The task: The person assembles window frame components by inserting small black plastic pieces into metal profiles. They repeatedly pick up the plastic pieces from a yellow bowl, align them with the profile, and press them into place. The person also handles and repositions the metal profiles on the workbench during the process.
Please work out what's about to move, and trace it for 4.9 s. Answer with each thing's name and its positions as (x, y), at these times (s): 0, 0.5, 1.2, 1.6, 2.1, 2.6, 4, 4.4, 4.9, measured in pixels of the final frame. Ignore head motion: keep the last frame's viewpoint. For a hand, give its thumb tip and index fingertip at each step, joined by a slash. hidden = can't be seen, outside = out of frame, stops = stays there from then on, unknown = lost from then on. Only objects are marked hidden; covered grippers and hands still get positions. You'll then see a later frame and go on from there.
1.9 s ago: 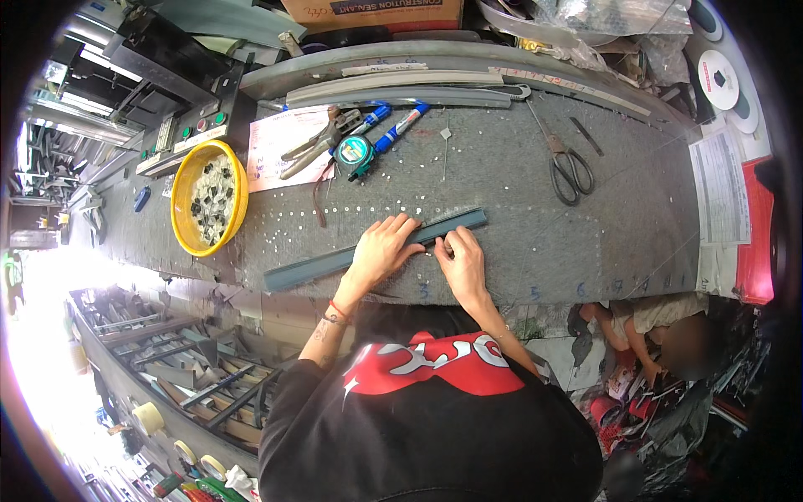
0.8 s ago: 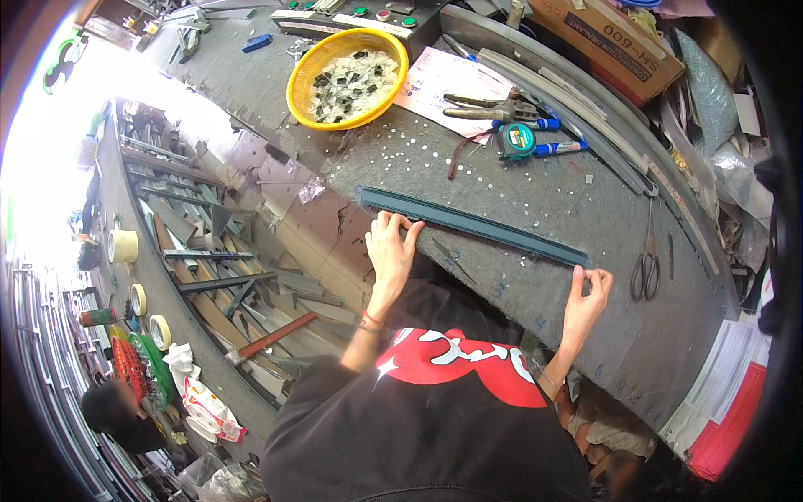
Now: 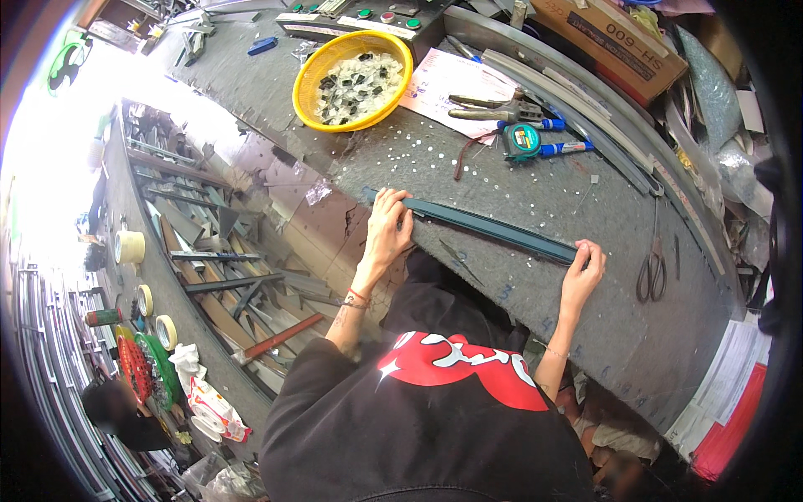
long grey-blue metal profile: (474, 225) (489, 228) (388, 176) stops
thin grey cord: (580, 251) (591, 272) (581, 338) (597, 353) (497, 328) (489, 322) (584, 325) (582, 331) (520, 280)
left hand: (408, 213)/(405, 210) (402, 213)/(394, 207) (519, 304)/(537, 283) (475, 234)/(468, 222) (464, 217)/(457, 208) (472, 186)/(449, 189) (527, 284)/(522, 279) (571, 341)/(559, 340) (538, 253)/(533, 273)
right hand: (584, 245)/(579, 245) (606, 267)/(594, 271) (635, 395)/(637, 399) (666, 444)/(668, 442) (530, 425)/(535, 423) (511, 429)/(507, 429) (620, 372)/(630, 367) (596, 339)/(593, 336) (673, 261)/(676, 261)

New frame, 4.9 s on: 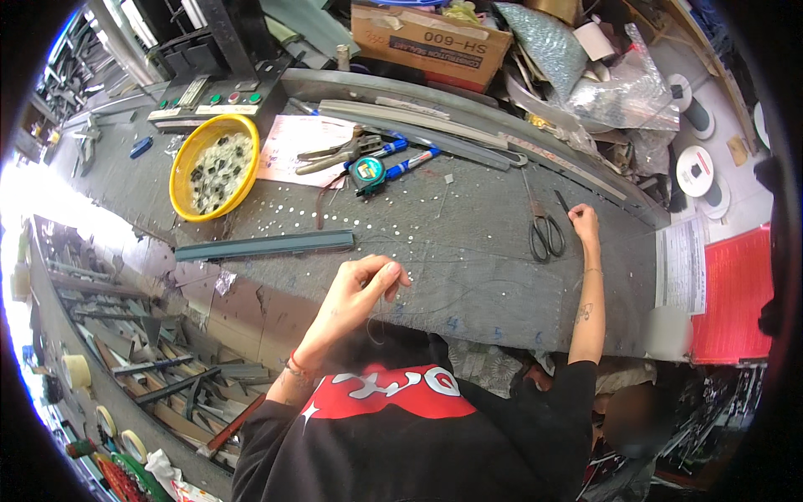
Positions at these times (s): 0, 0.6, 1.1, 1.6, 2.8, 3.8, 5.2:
flat cutter blade: (565, 205) (585, 187) (493, 240) (477, 221) (469, 239) (524, 183) hidden
thin grey cord: (391, 295) (399, 273) (472, 300) (496, 248) (431, 256) hidden (232, 265)
left hand: (397, 266)/(404, 284) (398, 233)/(408, 257) (451, 315)/(458, 319) (493, 274)/(491, 298) (428, 268)/(439, 290) (446, 368)/(439, 362) (230, 258)/(231, 266)
right hand: (569, 213)/(572, 212) (595, 196)/(594, 192) (526, 250)/(520, 238) (518, 222)/(505, 213) (498, 244)/(481, 233) (514, 184)/(515, 179) (249, 279)/(242, 262)

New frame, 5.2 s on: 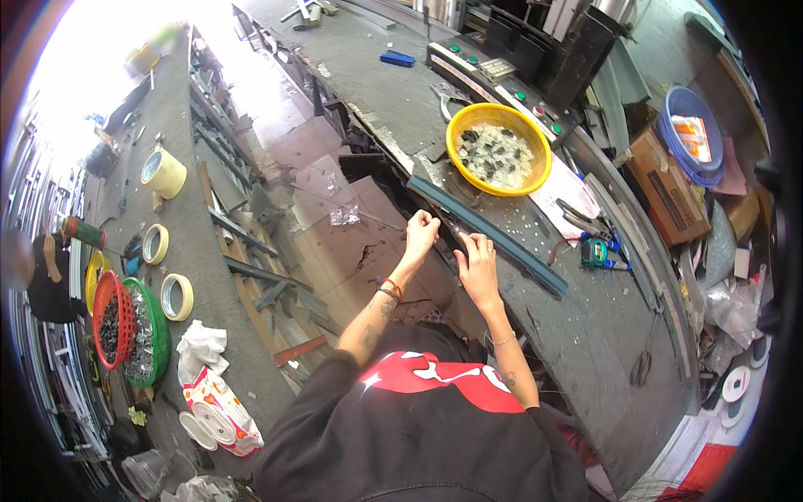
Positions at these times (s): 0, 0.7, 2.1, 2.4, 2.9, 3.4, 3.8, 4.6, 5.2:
thin grey cord: (442, 228) hidden (591, 372) (614, 355) (587, 349) (556, 375) (607, 365) (597, 372) (589, 356)
left hand: (435, 219)/(431, 226) (455, 220)/(465, 205) (572, 364)/(545, 365) (547, 302)/(523, 324) (321, 220)/(332, 239) (299, 238)/(286, 233) (596, 394)/(610, 365) (592, 380)/(583, 379) (591, 361)/(577, 366)
right hand: (457, 253)/(463, 236) (459, 217)/(471, 208) (601, 394)/(606, 386) (646, 383)/(649, 381) (681, 386)/(682, 383) (677, 405)/(676, 402) (596, 382)/(601, 379) (607, 366)/(600, 366) (528, 225)/(532, 222)

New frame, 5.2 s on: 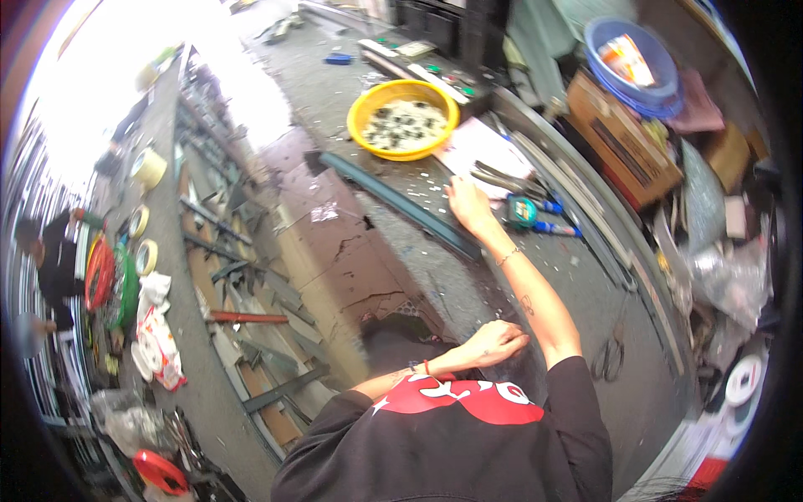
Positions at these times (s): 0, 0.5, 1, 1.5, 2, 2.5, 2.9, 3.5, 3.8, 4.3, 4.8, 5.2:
long grey-blue metal profile: (401, 203) (401, 203) (401, 203) (401, 203) (401, 203) (401, 203) (401, 203) (401, 203) (401, 203) (401, 203) (397, 207) (311, 128)
flat cutter blade: hidden hidden hidden (575, 288) (576, 288) (558, 293) (595, 254) (576, 285) (548, 278) (595, 294) (597, 308) (597, 308)
thin grey cord: (524, 336) (523, 321) (521, 303) (518, 281) (566, 328) (570, 319) (570, 271) (556, 286) (564, 312) hidden hidden hidden
left hand: (524, 342)/(510, 349) (506, 320)/(500, 334) (505, 314)/(500, 329) (518, 265)/(507, 283) (554, 358)/(549, 365) (571, 312)/(580, 329) (562, 299)/(558, 318) (555, 308)/(554, 328) (561, 318)/(558, 337) (483, 368)/(490, 359) (425, 238)/(430, 215) (307, 126)/(321, 126)
right hand: (448, 192)/(456, 190) (461, 175)/(467, 169) (462, 179)/(464, 177) (603, 296)/(599, 278) (596, 310)/(602, 298) (583, 308)/(593, 290) (623, 261)/(620, 248) (601, 295)/(592, 280) (579, 293)/(570, 277) (608, 300)/(609, 293) (506, 277)/(513, 261) (353, 208)/(390, 163)

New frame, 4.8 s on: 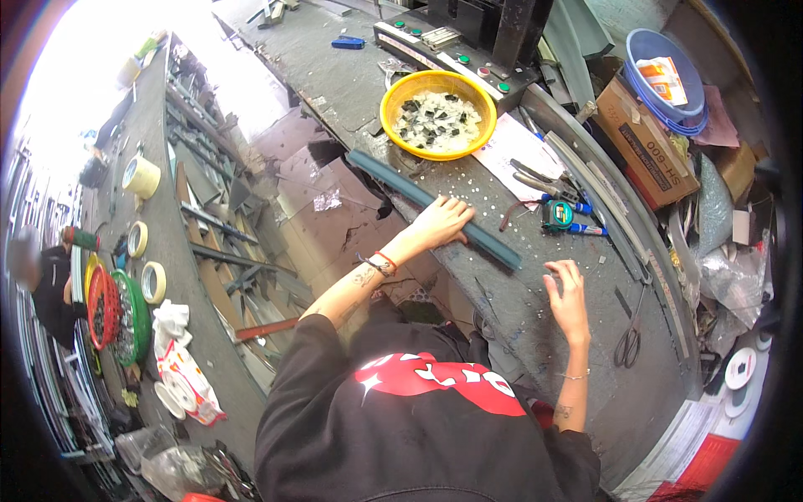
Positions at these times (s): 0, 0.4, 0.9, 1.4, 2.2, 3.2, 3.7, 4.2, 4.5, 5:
long grey-blue metal profile: (433, 207) (347, 129) (228, 84) (228, 111) (250, 156) (247, 160) (246, 163) (248, 182) (241, 176) (289, 219)
thin grey cord: hidden hidden hidden (280, 195) (500, 91) (285, 216) (351, 135) (341, 155) (336, 165) (391, 205)
left hand: (462, 239)/(468, 216) (352, 128)/(363, 127) (229, 95)/(220, 96) (235, 110)/(222, 76) (299, 150)/(285, 132) (294, 157)/(278, 134) (294, 174)/(281, 146) (291, 201)/(300, 155) (312, 164)/(302, 152) (352, 238)/(358, 217)
right hand: (546, 279)/(552, 263) (407, 222)/(440, 169) (267, 182)/(280, 138) (320, 192)/(323, 192) (613, 56)/(624, 80) (284, 196)/(286, 186) (356, 123)/(357, 119) (312, 156)/(312, 159) (355, 176)/(353, 174) (394, 187)/(393, 191)

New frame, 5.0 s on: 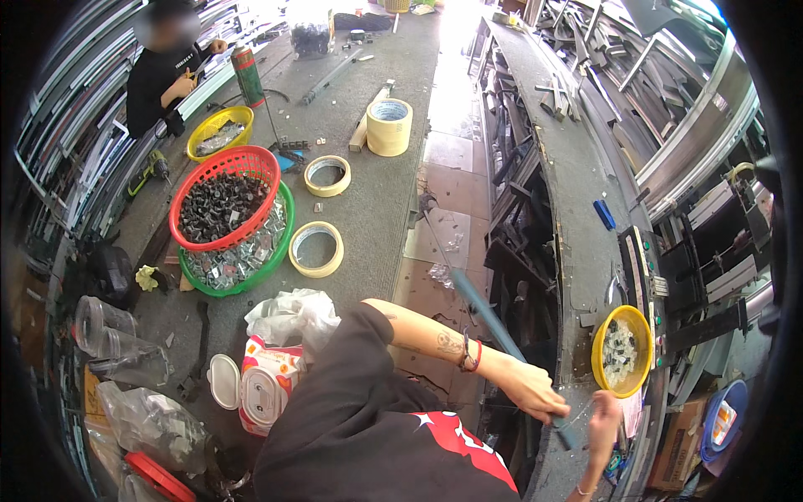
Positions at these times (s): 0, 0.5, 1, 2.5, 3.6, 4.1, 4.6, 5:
long grey-blue metal profile: (514, 355) (490, 340) (520, 368) (535, 336) (554, 276) (536, 207) (565, 219) (557, 188)
thin grey cord: (581, 412) (576, 415) hidden (567, 445) (565, 343) (588, 270) (595, 260) (591, 248)
left hand: (545, 413)/(558, 401) (542, 400)/(557, 386) (541, 417)/(555, 406) (553, 430)/(565, 416) (554, 282)/(558, 271) (555, 232)/(554, 226) (573, 230)/(579, 227) (565, 201)/(571, 198)
right hand: (594, 405)/(589, 405) (583, 417)/(581, 419) (558, 436)/(555, 437) (576, 439)/(572, 437) (564, 362)/(562, 357) (596, 261)/(588, 271) (598, 250)/(595, 253) (592, 266)/(591, 261)

